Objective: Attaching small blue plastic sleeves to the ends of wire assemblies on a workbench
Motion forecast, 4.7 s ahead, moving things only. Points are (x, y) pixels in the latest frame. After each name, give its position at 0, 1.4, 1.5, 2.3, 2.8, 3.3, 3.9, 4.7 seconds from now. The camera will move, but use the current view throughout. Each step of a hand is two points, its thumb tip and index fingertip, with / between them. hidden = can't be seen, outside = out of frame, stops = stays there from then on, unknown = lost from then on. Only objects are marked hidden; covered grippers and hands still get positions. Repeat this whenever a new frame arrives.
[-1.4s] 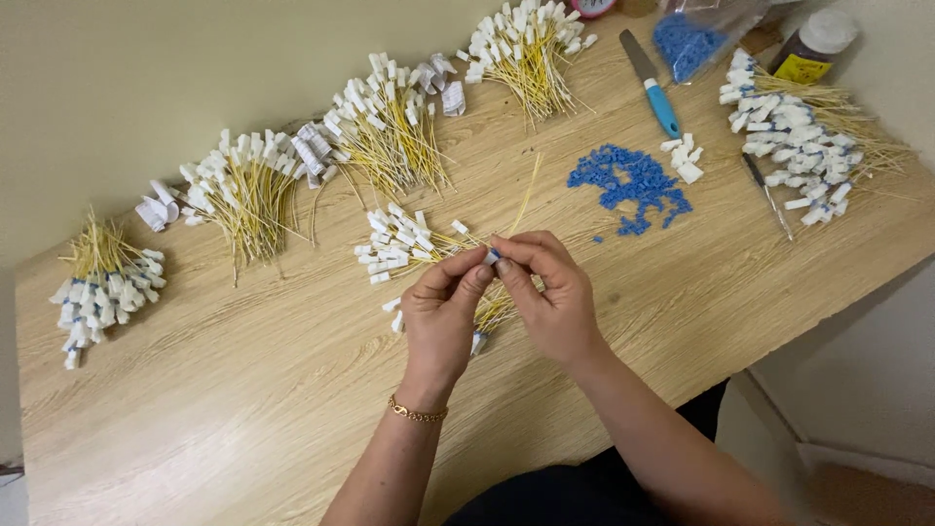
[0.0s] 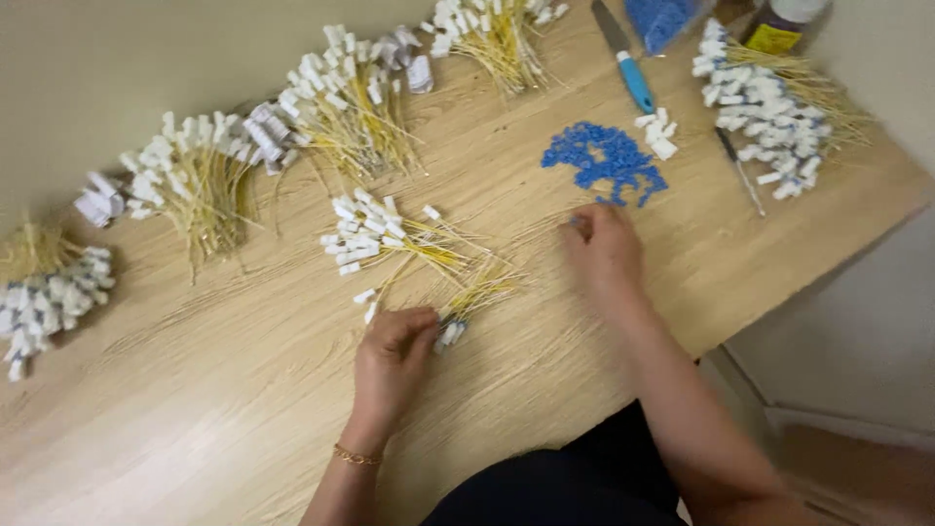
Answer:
yellow wire assembly with white connector: hidden (493, 197) (481, 208) (489, 217) (484, 231) (468, 293) hidden hidden
small blue plastic sleeve: hidden hidden hidden (478, 241) (464, 250) (443, 311) hidden hidden
left hand: (437, 328)/(436, 318) (453, 241)/(461, 219) (461, 249)/(459, 222) (482, 260)/(468, 234) (467, 262)/(458, 241) (447, 318)/(444, 300) (372, 257)/(374, 245) (389, 238)/(391, 230)
right hand: (566, 229)/(577, 216) (490, 218)/(484, 222) (486, 222)/(482, 223) (490, 232)/(480, 234) (483, 261)/(463, 244) (598, 222)/(606, 215) (595, 207)/(605, 207) (532, 231)/(530, 219)

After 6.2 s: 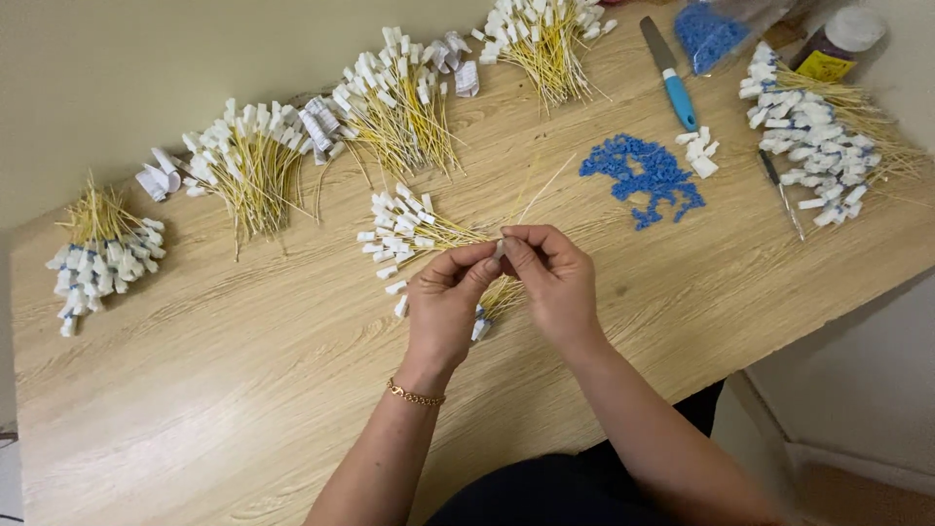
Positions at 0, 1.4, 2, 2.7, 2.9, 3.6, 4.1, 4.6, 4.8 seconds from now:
yellow wire assembly with white connector: hidden hidden hidden (524, 203) (526, 211) (523, 224) (499, 292) hidden hidden
small blue plastic sleeve: hidden hidden (627, 201) (513, 231) (515, 238) (503, 251) hidden hidden hidden
left hand: (497, 260)/(491, 243) (415, 220)/(421, 210) (398, 199)/(406, 198) (501, 256)/(497, 237) (510, 262)/(507, 241) (501, 266)/(501, 247) (466, 319)/(467, 302) (421, 223)/(423, 213) (430, 226)/(432, 219)
right hand: (508, 240)/(504, 234) (635, 212)/(645, 211) (627, 208)/(634, 202) (521, 234)/(517, 223) (519, 241)/(515, 231) (517, 262)/(506, 244) (635, 226)/(645, 226) (634, 217)/(643, 219) (640, 209)/(645, 212)

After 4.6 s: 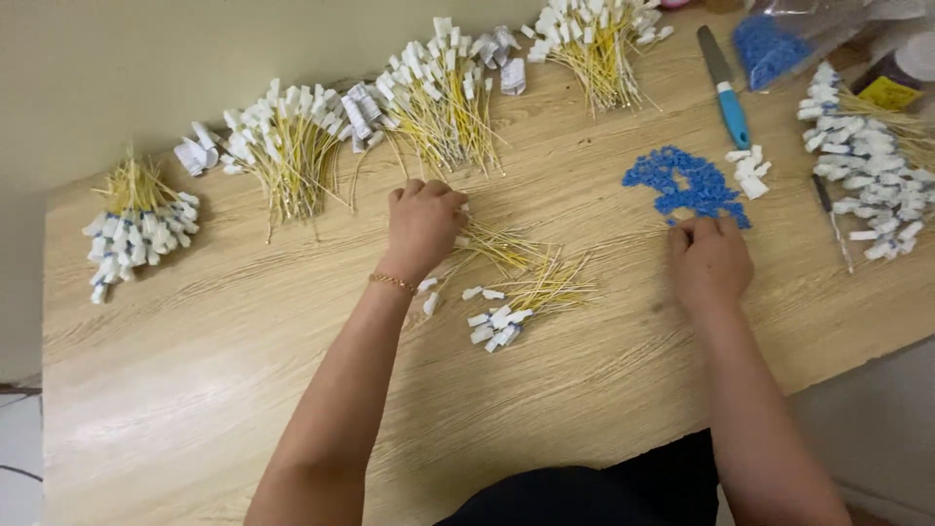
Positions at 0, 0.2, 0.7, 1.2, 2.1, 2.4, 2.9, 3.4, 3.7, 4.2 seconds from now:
yellow wire assembly with white connector: hidden (480, 230) (551, 189) (578, 214) (570, 245) (542, 297) hidden hidden hidden hidden
yellow wire assembly with white connector: hidden hidden hidden hidden hidden hidden hidden hidden (463, 224) (559, 219)
small blue plastic sleeve: hidden hidden (569, 227) (560, 244) (545, 270) hidden hidden hidden hidden hidden
small blue plastic sleeve: hidden hidden hidden hidden hidden hidden hidden hidden (635, 245) (541, 239)
left hand: (460, 216)/(463, 206) (468, 219)/(471, 213) (519, 230)/(519, 222) (560, 263)/(560, 237) (540, 279)/(544, 256) (524, 322)/(522, 301) (436, 275)/(438, 261) (435, 221)/(451, 212) (441, 213)/(444, 206) (533, 257)/(533, 237)
right hand: (681, 229)/(690, 231) (689, 221)/(693, 224) (576, 229)/(577, 223) (568, 237)/(564, 238) (564, 267)/(553, 258) (683, 250)/(690, 247) (694, 234)/(701, 244) (670, 250)/(662, 243) (636, 254)/(638, 242) (546, 241)/(546, 230)

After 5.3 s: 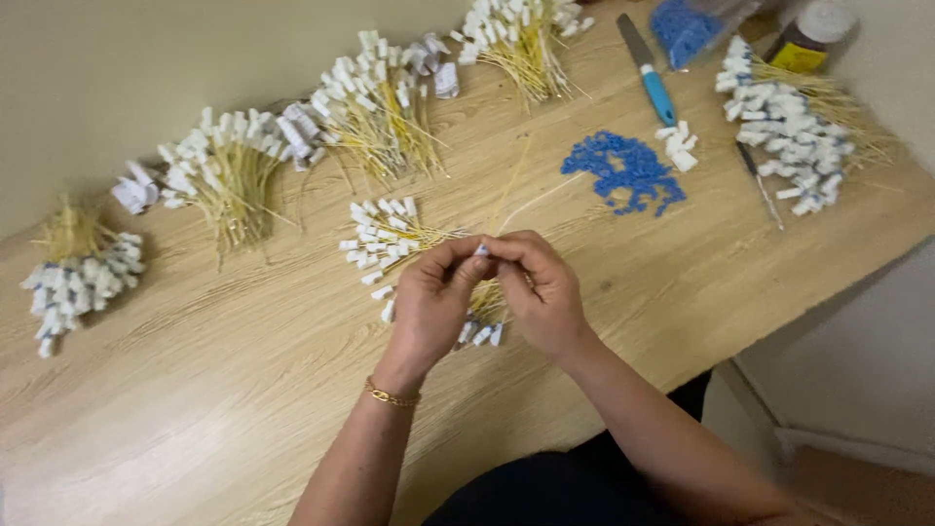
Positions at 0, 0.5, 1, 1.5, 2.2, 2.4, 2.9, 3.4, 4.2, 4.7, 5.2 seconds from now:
yellow wire assembly with white connector: (504, 224) (477, 290) hidden hidden hidden hidden hidden hidden hidden hidden hidden
yellow wire assembly with white connector: hidden hidden (407, 255) (425, 249) (505, 232) (506, 234) (508, 246) (507, 233) (499, 260) hidden hidden
small blue plastic sleeve: hidden hidden hidden (533, 239) (509, 257) (508, 256) (504, 258) (495, 257) (487, 269) hidden hidden
left hand: (487, 259)/(491, 242) (454, 298)/(453, 280) (380, 260)/(376, 245) (405, 257)/(395, 241) (478, 259)/(473, 242) (482, 264)/(479, 247) (473, 265)/(476, 244) (493, 278)/(490, 257) (488, 281)/(485, 266) (405, 265)/(403, 250) (413, 251)/(409, 243)
right hand: (499, 260)/(486, 243) (620, 221)/(631, 216) (611, 220)/(613, 220) (540, 242)/(532, 231) (515, 260)/(509, 248) (513, 258)/(508, 248) (509, 262)/(510, 252) (501, 259)/(498, 250) (547, 249)/(542, 233) (608, 202)/(613, 201) (552, 223)/(553, 219)

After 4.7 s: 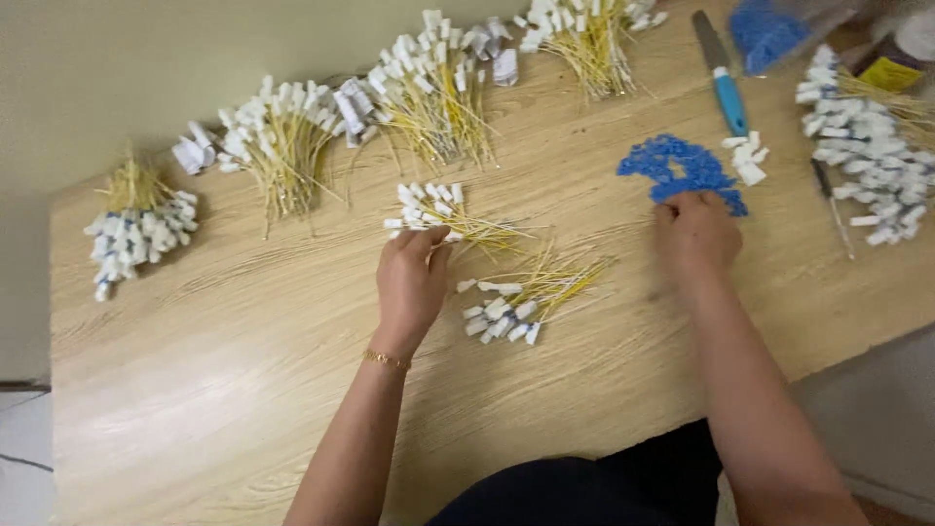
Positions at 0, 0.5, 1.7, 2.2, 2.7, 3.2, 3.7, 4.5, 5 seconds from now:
yellow wire assembly with white connector: (476, 238) (470, 236) (553, 239) hidden hidden hidden hidden hidden hidden
yellow wire assembly with white connector: hidden hidden hidden hidden (468, 228) (533, 216) (560, 209) (572, 217) (578, 211)
small blue plastic sleeve: hidden (610, 217) (531, 264) hidden hidden hidden hidden hidden hidden
left hand: (451, 250)/(450, 235) (460, 237)/(456, 228) (538, 271)/(539, 258) (480, 249)/(470, 235) (455, 209)/(450, 204) (510, 222)/(503, 208) (536, 248)/(527, 230) (541, 247)/(529, 247) (545, 245)/(533, 244)
right hand: (663, 206)/(669, 206) (610, 223)/(611, 219) (551, 272)/(535, 256) (681, 220)/(691, 220) (665, 228)/(659, 218) (567, 234)/(564, 218) (550, 232)/(551, 218) (555, 250)/(550, 227) (565, 242)/(558, 221)

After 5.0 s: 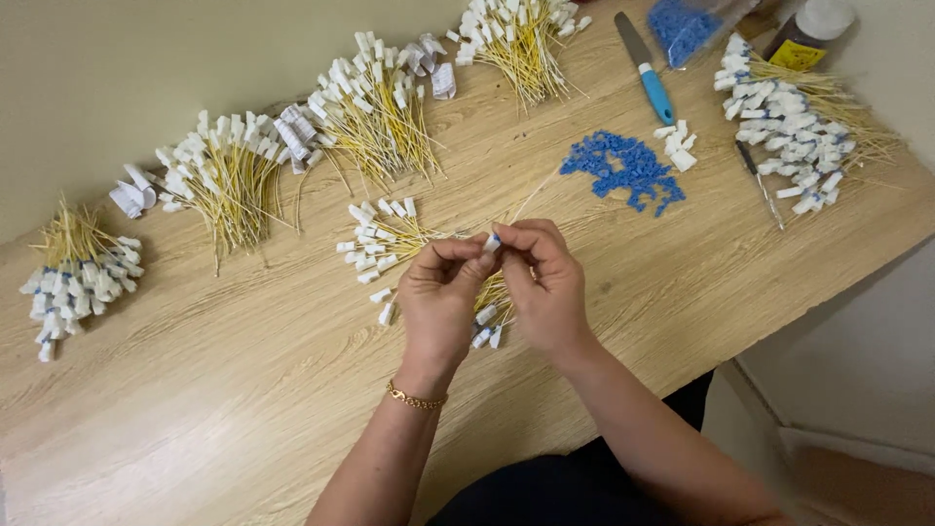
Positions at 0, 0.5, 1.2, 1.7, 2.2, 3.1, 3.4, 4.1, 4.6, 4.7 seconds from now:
yellow wire assembly with white connector: (514, 218) (524, 216) (516, 221) (491, 285) hidden hidden hidden hidden hidden hidden
small blue plastic sleeve: hidden hidden hidden hidden hidden hidden hidden (522, 251) (500, 258) (484, 255)
left hand: (488, 254)/(476, 254) (506, 257)/(493, 252) (496, 258)/(482, 254) (467, 297)/(473, 297) (394, 299)/(394, 289) (384, 325)/(375, 309) (388, 323)/(380, 314) (366, 298)/(358, 287) (360, 288)/(354, 276) (357, 286)/(352, 271)
right hand: (506, 249)/(495, 229) (514, 243)/(512, 232) (505, 253)/(501, 239) (635, 221)/(640, 217) (633, 223)/(636, 213) (611, 220)/(623, 211) (615, 209)/(621, 208) (525, 255)/(521, 242) (503, 264)/(501, 248) (487, 265)/(484, 248)

